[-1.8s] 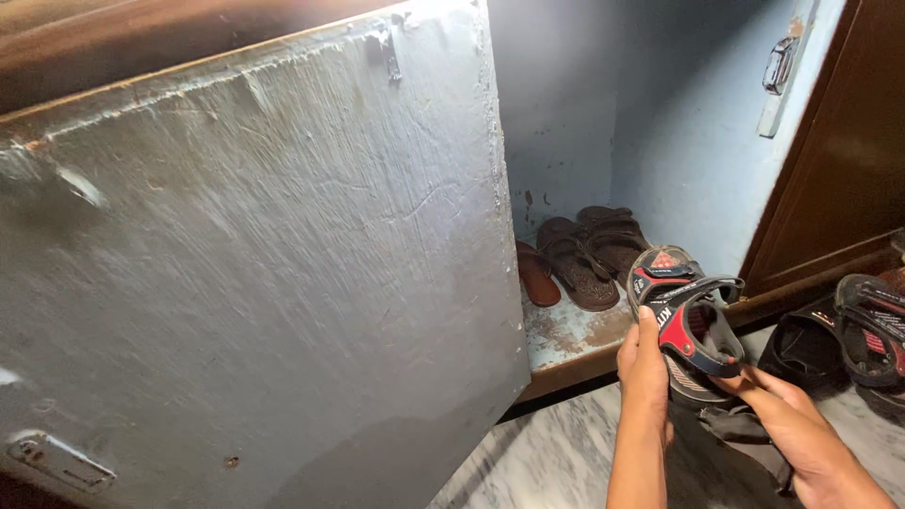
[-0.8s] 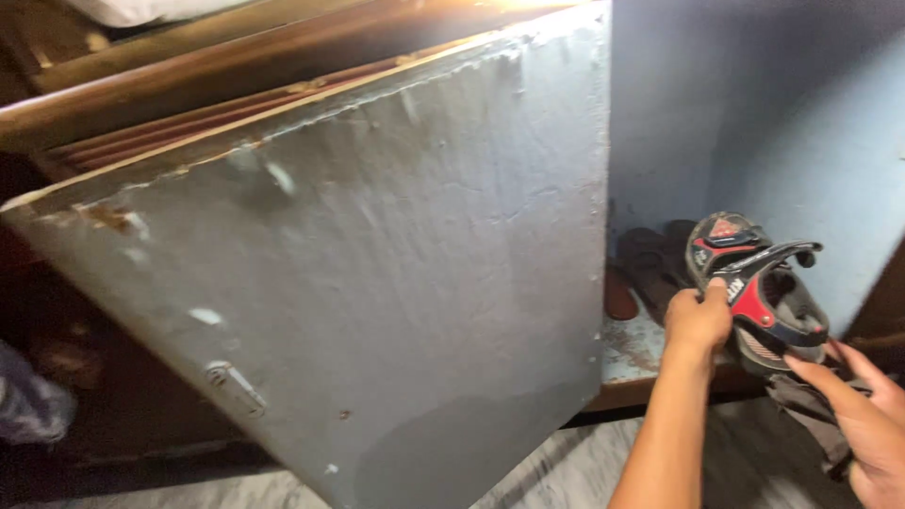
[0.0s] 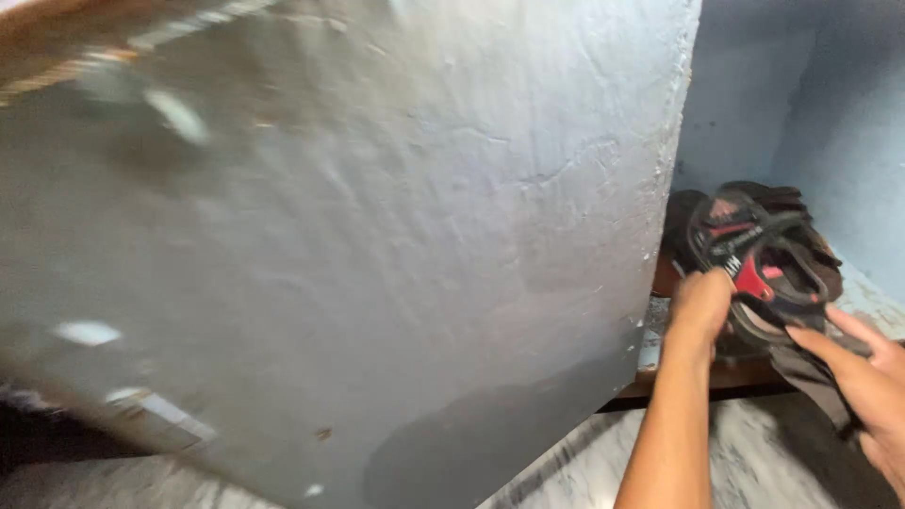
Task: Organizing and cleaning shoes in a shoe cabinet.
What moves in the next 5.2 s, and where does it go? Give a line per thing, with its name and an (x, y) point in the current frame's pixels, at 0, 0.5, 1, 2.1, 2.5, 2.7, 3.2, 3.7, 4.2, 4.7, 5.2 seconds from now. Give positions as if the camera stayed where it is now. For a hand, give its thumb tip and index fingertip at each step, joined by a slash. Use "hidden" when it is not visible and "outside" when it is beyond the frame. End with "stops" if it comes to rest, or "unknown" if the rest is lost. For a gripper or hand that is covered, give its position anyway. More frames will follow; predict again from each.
black and red KITO sandal: (756, 269) (731, 220) (713, 221) (708, 235) stops
dark gray cleaning cloth: (813, 379) (775, 302) (752, 312) (807, 289) outside outside outside outside outside outside outside
left hand: (725, 283)/(723, 287) (740, 248)/(693, 229) (714, 244)/(679, 235) (820, 292)/(798, 272) outside outside outside outside outside outside (882, 424)/outside
right hand: (796, 339)/(816, 308) (755, 250)/(776, 259) (736, 254)/(759, 255) (835, 313)/(807, 269) outside outside outside outside outside outside outside

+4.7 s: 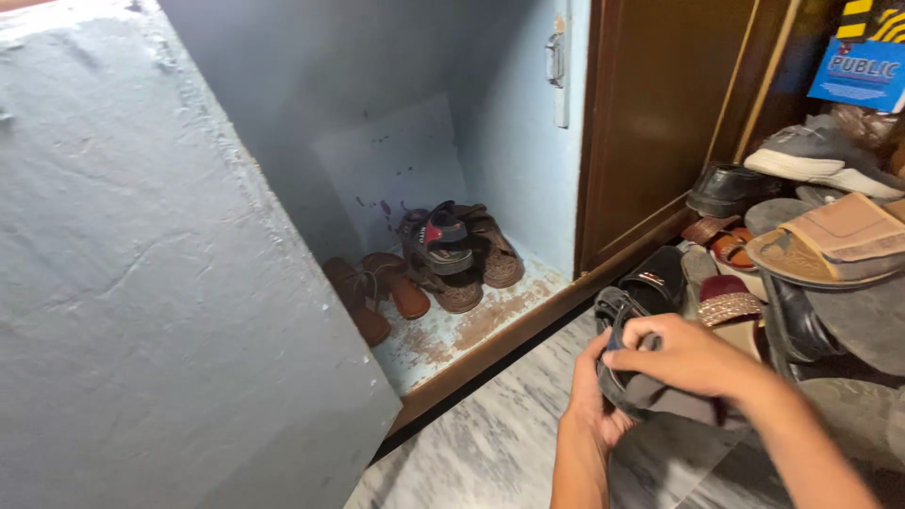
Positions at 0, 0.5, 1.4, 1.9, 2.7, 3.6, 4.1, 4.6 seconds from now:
black and red KITO sandal: (622, 353) (570, 369) (596, 339) (586, 345) (563, 321) (556, 343) (550, 365) (553, 366)
dark gray cleaning cloth: (672, 396) (571, 315) (598, 287) (591, 286) (573, 262) (552, 280) (543, 303) (539, 302)
left hand: (600, 329)/(648, 341) (540, 337)/(597, 359) (554, 306)/(607, 333) (547, 302)/(606, 337) (529, 277)/(583, 306) (515, 319)/(560, 323) (500, 322)/(554, 335) (502, 323)/(561, 343)
right hand: (614, 361)/(630, 365) (571, 332)/(582, 298) (602, 300)/(613, 274) (598, 307)/(608, 280) (587, 268)/(583, 228) (534, 287)/(545, 258) (543, 309)/(534, 284) (541, 306)/(523, 287)

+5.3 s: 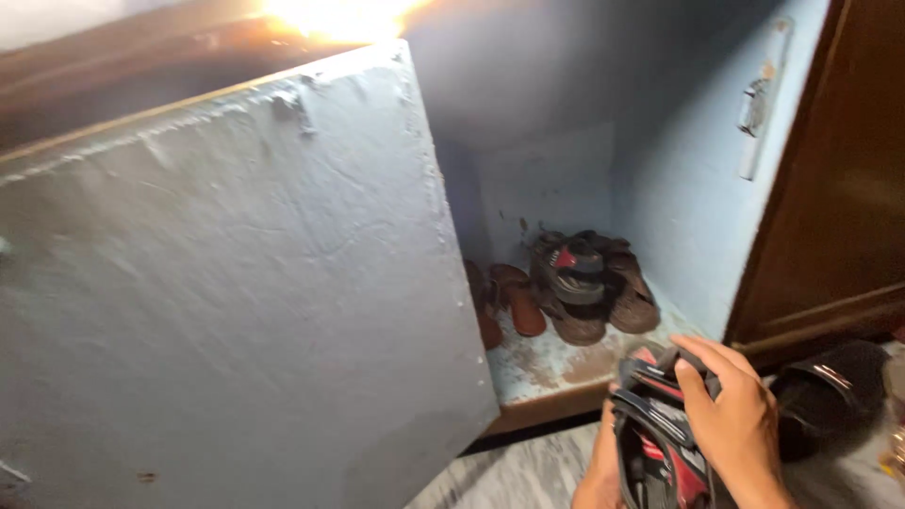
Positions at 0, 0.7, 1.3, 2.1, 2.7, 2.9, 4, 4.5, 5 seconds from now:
black and red KITO sandal: (658, 438) (646, 442) (656, 434) (673, 449) (637, 417) (652, 425) (679, 404) (668, 410) (681, 430)
dark gray cleaning cloth: (693, 368) (641, 386) (663, 381) (674, 389) (681, 422) (687, 394) (705, 498) outside outside
left hand: (601, 379)/(657, 390) (620, 388)/(656, 399) (629, 395)/(662, 404) (640, 391)/(680, 417) (606, 392)/(650, 397) (615, 383)/(668, 395) (660, 379)/(641, 366) (611, 376)/(647, 372) (653, 403)/(683, 404)
right hand: (683, 364)/(681, 338) (638, 390)/(638, 361) (650, 393)/(651, 381) (680, 391)/(676, 366) (660, 423)/(660, 398) (671, 388)/(672, 360) (690, 478)/(683, 449) outside/(705, 500) (737, 440)/(735, 429)

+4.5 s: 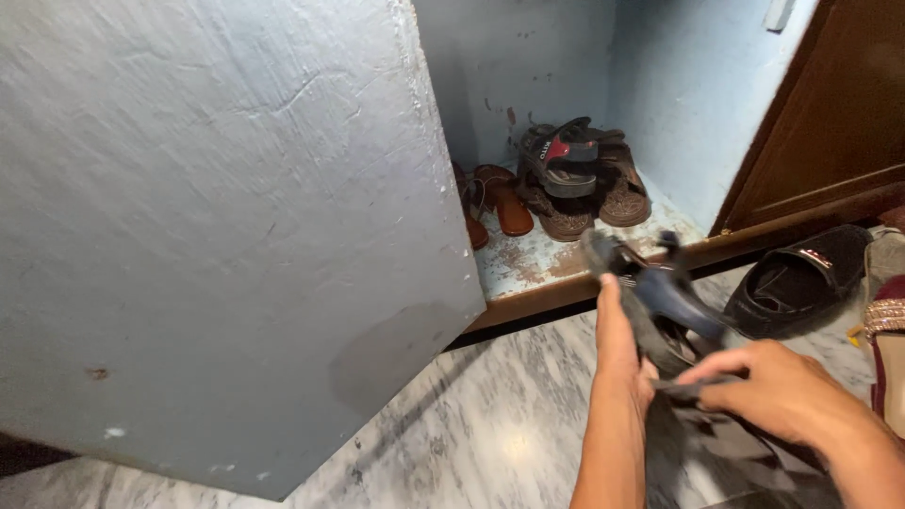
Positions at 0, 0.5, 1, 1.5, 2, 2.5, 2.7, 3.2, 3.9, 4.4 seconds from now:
black and red KITO sandal: (659, 308) (670, 326) (689, 342) (696, 375) (698, 421) (694, 464) (686, 450) (674, 398) (614, 436) (654, 402)
dark gray cleaning cloth: (714, 403) (727, 406) (760, 397) (763, 382) (779, 357) (737, 384) (771, 390) (714, 347) (714, 415) (699, 388)
left hand: (604, 277)/(639, 274) (644, 303)/(675, 301) (673, 332)/(689, 339) (686, 365)/(696, 378) (691, 414)/(694, 417) (679, 459)/(669, 460) (671, 441)/(663, 448) (669, 388)/(668, 387) (676, 372)/(647, 378) (641, 348)/(653, 356)
right hand: (705, 404)/(688, 388) (724, 332)/(722, 324) (735, 341)/(737, 324) (752, 341)/(756, 324) (752, 337)/(740, 321) (727, 393)/(697, 376) (726, 368)/(710, 350) (692, 339)/(699, 317) (696, 362)/(732, 367) (676, 351)/(676, 334)

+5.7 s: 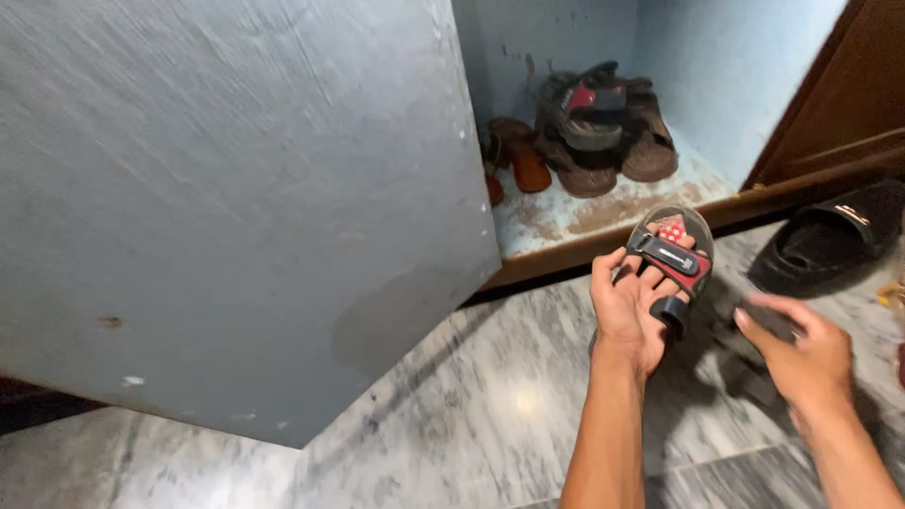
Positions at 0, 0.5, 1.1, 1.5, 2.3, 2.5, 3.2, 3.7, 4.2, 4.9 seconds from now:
black and red KITO sandal: (665, 283) (661, 313) (665, 324) (693, 310) (705, 301) (702, 280) (709, 298) (724, 292) (713, 268) (731, 313)
dark gray cleaning cloth: (752, 353) (722, 332) (705, 366) (731, 324) (735, 288) (725, 293) (779, 295) (779, 238) (764, 261) (845, 304)
left hand: (612, 253)/(659, 239) (610, 249)/(653, 252) (650, 250)/(685, 282) (706, 289)/(700, 306) (701, 273)/(715, 297) (689, 256)/(705, 273) (780, 258)/(735, 298) (779, 254)/(783, 265) (682, 203)/(722, 214) (754, 281)/(756, 279)
right hand: (737, 318)/(749, 298) (690, 315)/(704, 303) (679, 331)/(688, 317) (709, 298)/(728, 263) (731, 266)/(732, 264) (709, 292)/(726, 268) (775, 306)/(793, 270) (773, 251)/(793, 214) (751, 273)/(777, 254) (823, 335)/(822, 320)

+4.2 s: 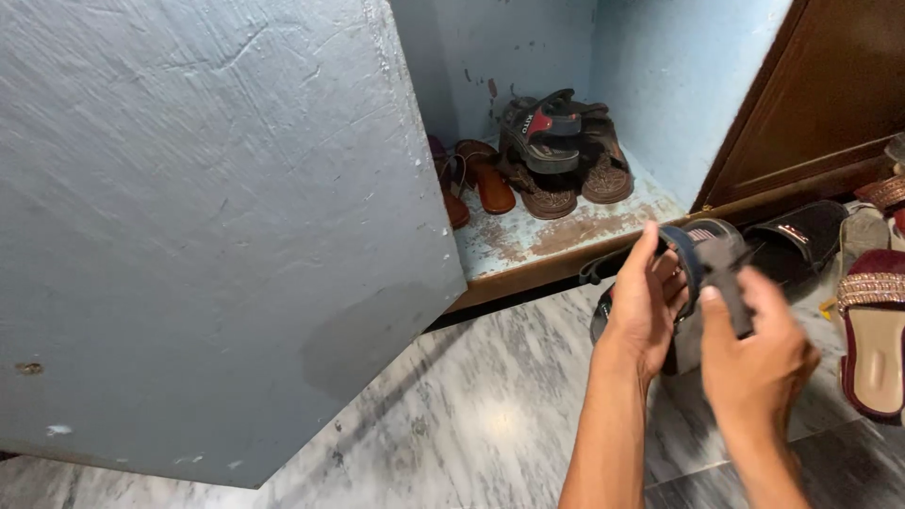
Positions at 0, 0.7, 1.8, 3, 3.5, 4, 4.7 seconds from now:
black and red KITO sandal: (676, 290) (695, 332) (636, 358) (667, 344) (673, 355) (633, 350) (655, 358)
dark gray cleaning cloth: (721, 283) (798, 319) (700, 374) (735, 304) (764, 318) (680, 343) (634, 312)
left hand: (644, 229)/(682, 238) (714, 300)/(716, 298) (620, 313)/(628, 320) (695, 343)/(690, 360) (692, 307)/(721, 311) (691, 398)/(690, 390) (691, 393)/(682, 381)
right hand: (710, 295)/(732, 276) (781, 349)/(778, 334) (692, 354)/(683, 350) (734, 301)/(740, 285) (769, 314)/(775, 293) (687, 348)/(681, 328) (635, 318)/(631, 290)

